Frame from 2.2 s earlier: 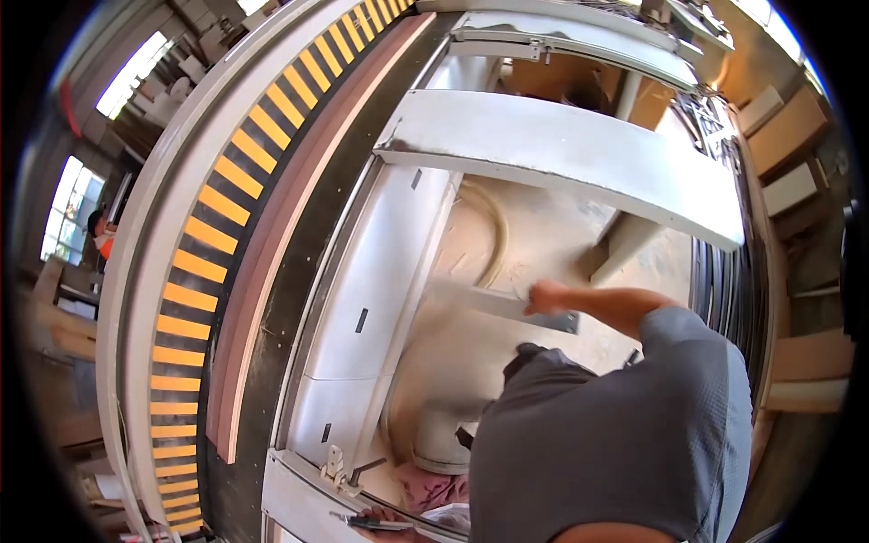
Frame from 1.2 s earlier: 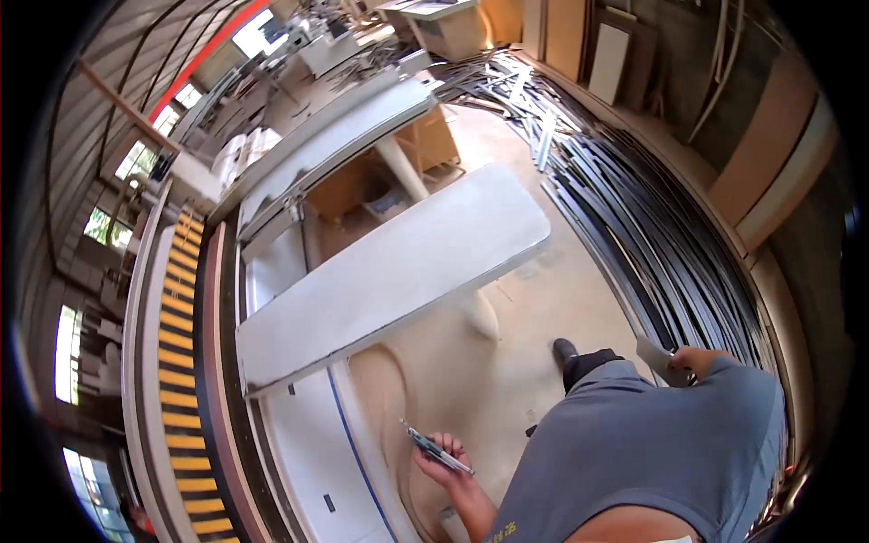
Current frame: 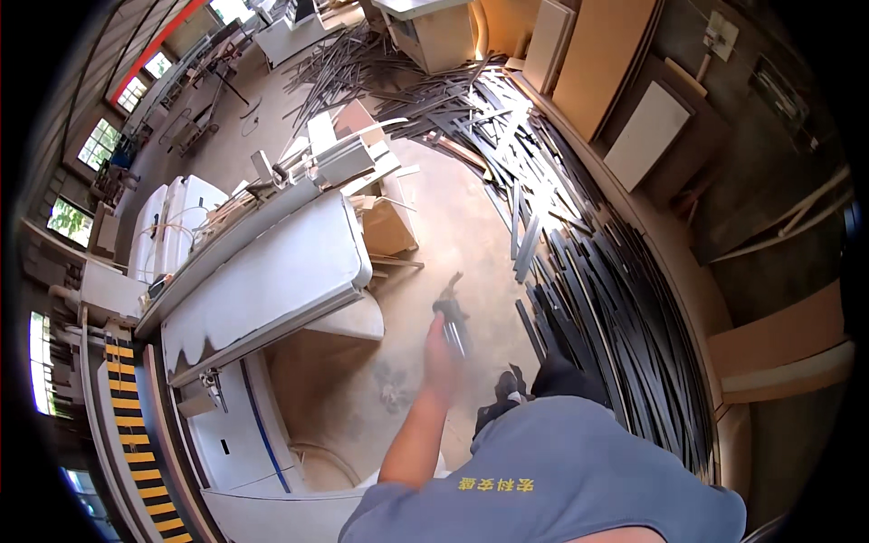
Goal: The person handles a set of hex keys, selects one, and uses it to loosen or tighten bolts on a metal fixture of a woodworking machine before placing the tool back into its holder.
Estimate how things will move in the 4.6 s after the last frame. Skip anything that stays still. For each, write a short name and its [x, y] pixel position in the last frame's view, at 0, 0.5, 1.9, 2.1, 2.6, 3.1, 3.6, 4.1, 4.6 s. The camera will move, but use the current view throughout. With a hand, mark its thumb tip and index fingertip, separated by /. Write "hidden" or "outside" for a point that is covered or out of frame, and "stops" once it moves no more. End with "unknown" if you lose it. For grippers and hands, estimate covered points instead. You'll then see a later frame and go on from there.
hex key set in green holder: [449, 316] [371, 160] [349, 57] [346, 55] [343, 25] [359, 12] [386, 5] outside [450, 4]
large silver hex key: hidden hidden hidden hidden [418, 6] [404, 10] outside outside outside
left hand: [437, 314]/[458, 310] [358, 159]/[377, 154] [343, 56]/[350, 59] [343, 54]/[348, 57] [343, 24]/[346, 27] [358, 12]/[362, 14] [382, 3]/[389, 6] outside [455, 11]/[446, 15]
right hand: [631, 442]/[641, 443] [593, 319]/[603, 321] [415, 11]/[423, 13] [419, 6]/[425, 7] [414, 7]/[418, 5] [402, 10]/[405, 10] outside outside outside

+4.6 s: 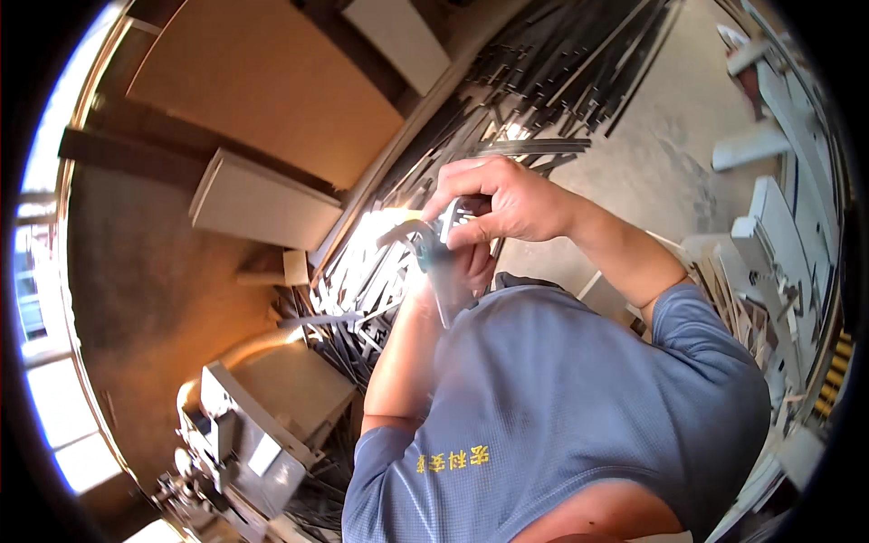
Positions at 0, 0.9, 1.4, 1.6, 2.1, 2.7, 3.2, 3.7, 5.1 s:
hex key set in green holder: [437, 258] [662, 181] [507, 222] [456, 243] [355, 331] [345, 363] [344, 368] [348, 361] [677, 76]
left hand: [461, 233]/[454, 273] [561, 76]/[570, 70] [347, 347]/[352, 349] [321, 400]/[322, 398] [274, 438]/[270, 436] [273, 423]/[267, 421] [280, 441]/[272, 437] [286, 431]/[274, 440] [665, 82]/[663, 90]
right hand: [457, 249]/[428, 214] [666, 156]/[659, 148] [485, 202]/[475, 197] [431, 230]/[424, 226] [337, 323]/[338, 317] [329, 358]/[332, 350] [328, 364]/[330, 355] [331, 354]/[332, 343] [688, 69]/[692, 69]

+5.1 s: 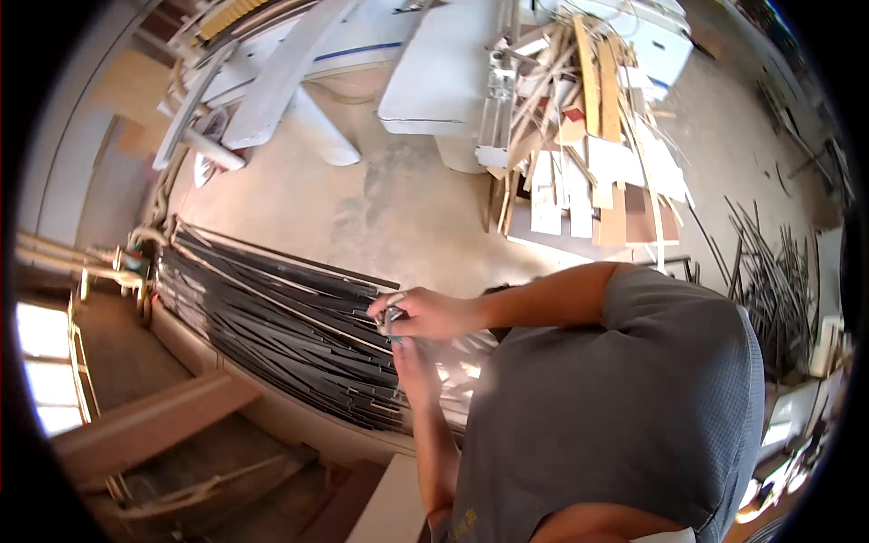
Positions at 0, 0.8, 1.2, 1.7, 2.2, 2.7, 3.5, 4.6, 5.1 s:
hex key set in green holder: [394, 326] [311, 145] [345, 72] [415, 36] [435, 24] [436, 22] [422, 33] [451, 68] [450, 62]
large silver hex key: hidden [428, 106] [444, 99] [432, 68] stops
small silver hex key: hidden hidden hidden hidden hidden hidden [423, 19] [501, 66] [485, 35]
left hand: [409, 336]/[407, 324] [302, 141]/[315, 147] [344, 77]/[349, 78] [406, 41]/[415, 40] [424, 27]/[434, 27] [428, 23]/[435, 24] [434, 26]/[414, 35] [440, 67]/[450, 65] [437, 62]/[450, 61]
right hand: [388, 326]/[374, 313] [409, 100]/[408, 95] [428, 91]/[430, 92] [423, 51]/[432, 44] [423, 19]/[428, 10] [426, 11]/[433, 11] [416, 25]/[417, 21] [505, 67]/[507, 70] [484, 37]/[488, 37]

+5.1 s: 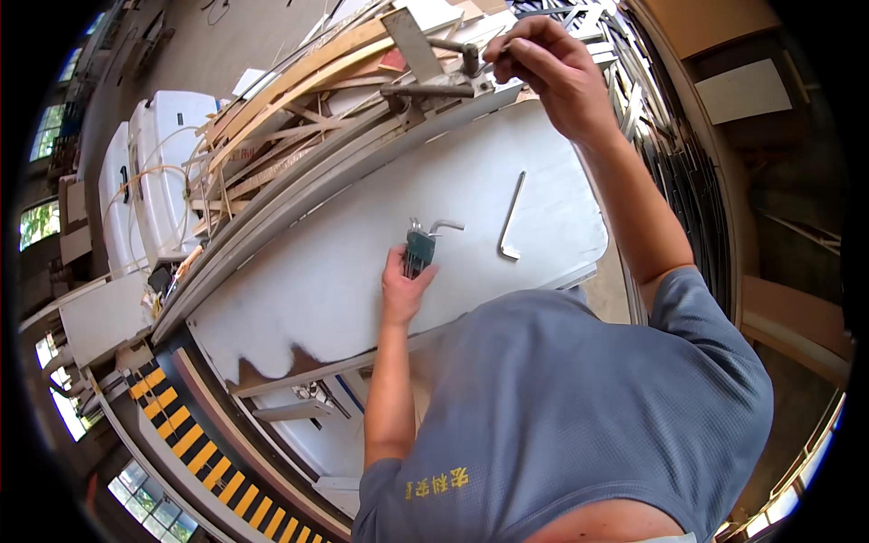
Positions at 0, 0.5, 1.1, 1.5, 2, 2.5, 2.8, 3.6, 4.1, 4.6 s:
hex key set in green holder: [420, 247] [431, 282] [422, 272] [433, 272] [424, 264] stops
small silver hex key: [494, 61] [475, 253] [443, 255] hidden hidden hidden hidden hidden hidden hidden
small silver hex key: hidden hidden hidden [450, 241] [530, 33] [494, 34] [484, 36] [503, 67] [493, 76] [490, 74]
left hand: [433, 264]/[416, 249] [453, 307]/[430, 277] [453, 294]/[426, 270] [457, 291]/[437, 277] [435, 277]/[417, 257] stops
right hand: [522, 44]/[509, 43] [514, 195]/[494, 197] [462, 271]/[450, 258] [476, 223]/[475, 218] [546, 22]/[522, 22] [499, 25]/[483, 27] [484, 27]/[470, 30] [506, 67]/[511, 64] [492, 71]/[498, 80] [495, 74]/[498, 76]

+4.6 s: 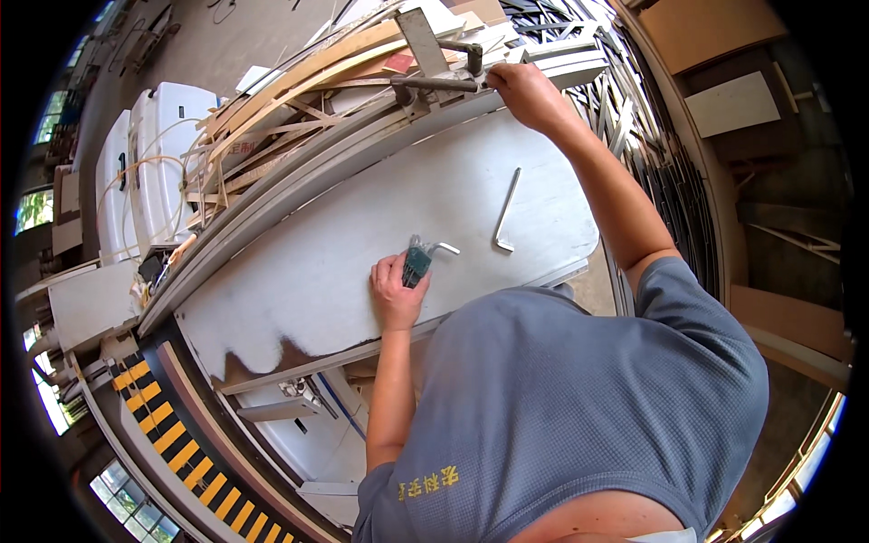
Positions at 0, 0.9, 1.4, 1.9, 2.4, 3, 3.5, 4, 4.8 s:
small silver hex key: [487, 76] [491, 80] [490, 80] [487, 70] [483, 59] [480, 55] [481, 54] [483, 53] [475, 60]
right hand: [492, 76]/[495, 79] [492, 78]/[497, 88] [497, 82]/[503, 89] [496, 77]/[493, 72] [491, 65]/[484, 66] [480, 55]/[489, 51] [480, 56]/[489, 54] [484, 58]/[485, 54] [483, 63]/[481, 56]

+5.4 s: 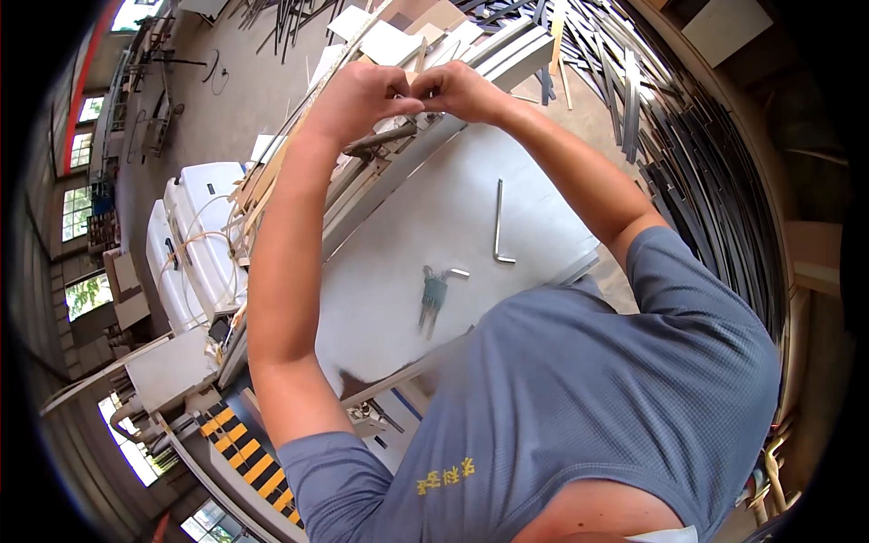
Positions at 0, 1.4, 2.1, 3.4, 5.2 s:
small silver hex key: [414, 99] [403, 88] [401, 94] [448, 266] [452, 264]
left hand: [413, 102]/[403, 94] [396, 75]/[389, 74] [377, 80]/[390, 81] [429, 288]/[437, 283] [433, 286]/[442, 282]
right hand: [416, 105]/[415, 98] [416, 104]/[400, 87] [445, 113]/[439, 106] [433, 109]/[437, 102] [437, 107]/[430, 103]

